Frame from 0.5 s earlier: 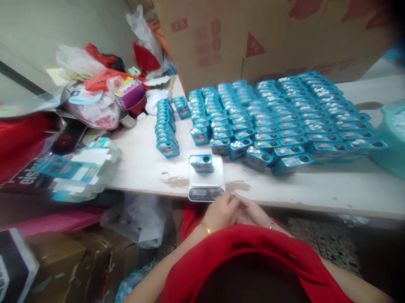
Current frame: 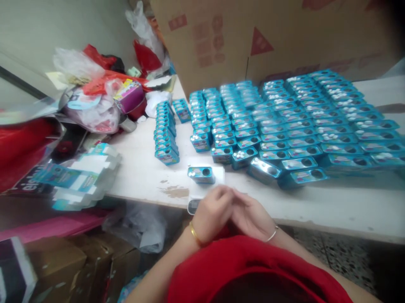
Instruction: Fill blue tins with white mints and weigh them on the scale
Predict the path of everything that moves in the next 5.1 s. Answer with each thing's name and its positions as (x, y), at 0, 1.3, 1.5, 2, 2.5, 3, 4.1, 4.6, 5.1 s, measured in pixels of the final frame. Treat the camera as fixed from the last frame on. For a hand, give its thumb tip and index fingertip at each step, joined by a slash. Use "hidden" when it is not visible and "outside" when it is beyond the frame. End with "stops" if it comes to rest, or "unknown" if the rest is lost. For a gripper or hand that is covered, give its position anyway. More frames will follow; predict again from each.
left hand: (231, 202)/(237, 202) (195, 179)/(210, 170) (181, 175)/(189, 164) (180, 180)/(182, 173) (188, 170)/(190, 164) (198, 170)/(201, 167) (176, 188)/(179, 186) (177, 186)/(180, 184) (203, 186)/(200, 163)
right hand: (229, 190)/(224, 187) (253, 198)/(249, 194) (255, 199)/(252, 195) (254, 199)/(251, 196) (249, 202)/(248, 195) (220, 170)/(220, 177) (200, 168)/(201, 162) (245, 192)/(246, 199) (243, 194)/(239, 199)

